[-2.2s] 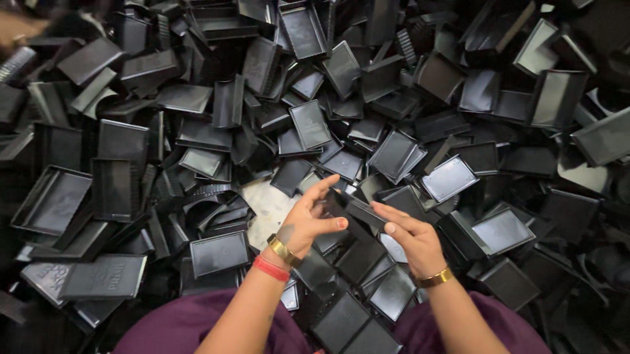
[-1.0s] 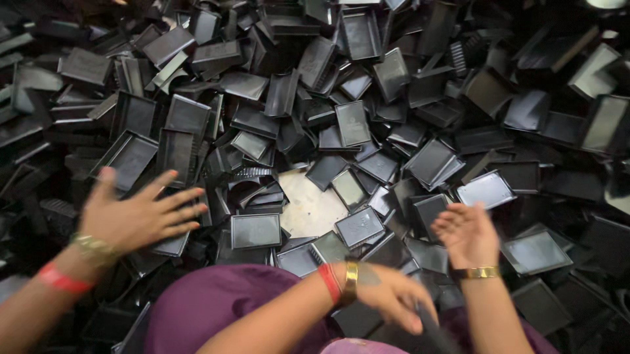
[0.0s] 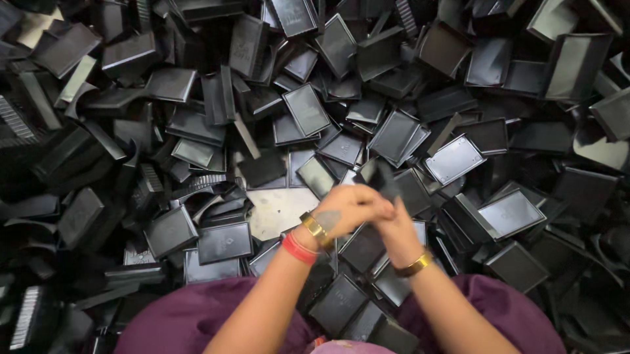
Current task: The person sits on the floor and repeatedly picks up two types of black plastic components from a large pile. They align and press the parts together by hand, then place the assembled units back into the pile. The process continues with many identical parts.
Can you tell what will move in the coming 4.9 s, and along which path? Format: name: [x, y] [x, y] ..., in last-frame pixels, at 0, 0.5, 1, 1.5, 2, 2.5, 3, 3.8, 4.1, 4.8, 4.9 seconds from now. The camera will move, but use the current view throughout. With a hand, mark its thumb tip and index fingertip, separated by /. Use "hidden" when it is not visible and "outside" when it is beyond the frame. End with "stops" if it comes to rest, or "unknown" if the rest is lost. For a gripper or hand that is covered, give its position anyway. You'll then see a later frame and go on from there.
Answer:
black ribbed plastic tray: [379, 181] [382, 201] [404, 197] [431, 160] [433, 158] [403, 175] [409, 182] [373, 207] [373, 210] [381, 261] [375, 313]
flat black plastic lid: hidden [263, 175] [406, 175] [419, 176] [430, 178] [389, 182] [390, 197] [368, 215] [368, 216] [381, 261] [375, 313]
left hand: [367, 201]/[369, 202] [288, 174]/[287, 170] [372, 179]/[373, 159] [435, 198]/[431, 169] [439, 196]/[424, 167] [402, 181]/[376, 156] [392, 200]/[373, 163] [373, 187]/[360, 192] [366, 178]/[364, 185] [395, 218]/[386, 225] [396, 251]/[401, 246]
right hand: [369, 213]/[371, 189] [405, 196]/[368, 202] [431, 182]/[397, 176] [436, 152]/[411, 137] [446, 158]/[420, 153] [419, 180]/[410, 176] [423, 187]/[409, 178] [384, 223]/[375, 206] [376, 220]/[375, 196] [448, 183]/[419, 185] [450, 181]/[426, 183]

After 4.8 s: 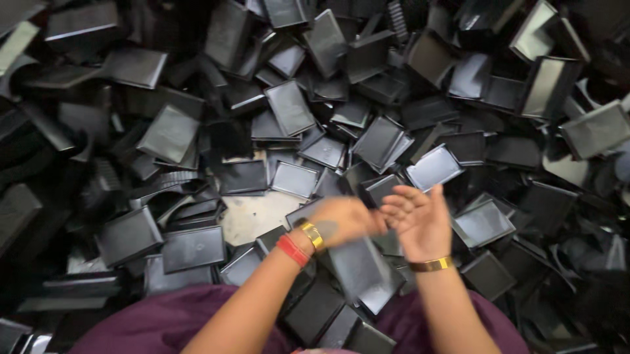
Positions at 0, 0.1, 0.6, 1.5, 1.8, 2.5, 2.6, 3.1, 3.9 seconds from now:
black ribbed plastic tray: [356, 267] [349, 321] [364, 344] [364, 344] [364, 344] [364, 344] [364, 344] [364, 344] hidden
flat black plastic lid: [356, 267] [349, 321] [364, 344] [364, 344] [364, 344] [364, 344] [364, 344] [364, 344] hidden
black ribbed plastic tray: hidden hidden hidden [369, 187] [351, 186] [351, 200] [352, 199] [346, 220] [355, 352]
flat black plastic lid: hidden hidden hidden hidden [304, 161] [328, 189] [342, 196] [346, 220] [355, 352]
left hand: [374, 225]/[363, 231] [374, 258]/[377, 253] [324, 198]/[315, 189] [306, 155]/[310, 148] [293, 167]/[301, 152] [333, 209]/[308, 148] [343, 214]/[323, 152] [317, 169]/[309, 159] [346, 201]/[345, 201]
right hand: [425, 191]/[397, 192] [426, 189]/[403, 189] [354, 222]/[359, 193] [381, 185]/[365, 181] [362, 185]/[349, 181] [363, 206]/[355, 186] [360, 208]/[354, 186] [364, 236]/[354, 218] [404, 193]/[375, 184]

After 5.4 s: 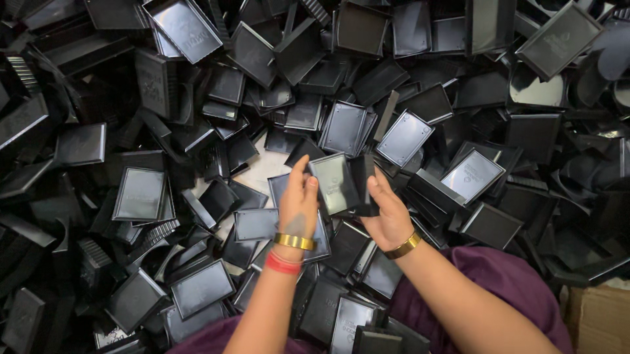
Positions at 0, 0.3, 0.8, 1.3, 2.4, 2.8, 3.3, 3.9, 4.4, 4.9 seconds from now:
black ribbed plastic tray: [363, 184] [346, 188] [348, 181] [361, 188] [400, 290] hidden hidden hidden hidden hidden
flat black plastic lid: [332, 184] [337, 189] [346, 181] [355, 188] [400, 290] hidden hidden hidden hidden hidden
flat black plastic lid: hidden hidden hidden hidden hidden [333, 221] [367, 186] [360, 185] [339, 190] [375, 276]
black ribbed plastic tray: hidden hidden hidden hidden hidden hidden hidden [349, 195] [341, 188] [375, 276]
left hand: [315, 177]/[306, 155] [343, 191]/[328, 164] [345, 198]/[332, 160] [336, 190]/[328, 169] [323, 223]/[312, 209] [321, 194]/[316, 187] [279, 192]/[269, 187] [363, 203]/[347, 188] [350, 188]/[321, 163] [279, 189]/[269, 185]
right hand: [373, 180]/[358, 161] [362, 191]/[352, 166] [353, 201]/[358, 165] [359, 198]/[373, 167] [387, 169]/[370, 174] [350, 215]/[338, 183] [388, 187]/[359, 171] [371, 181]/[366, 157] [346, 213]/[347, 178] [393, 161]/[373, 169]

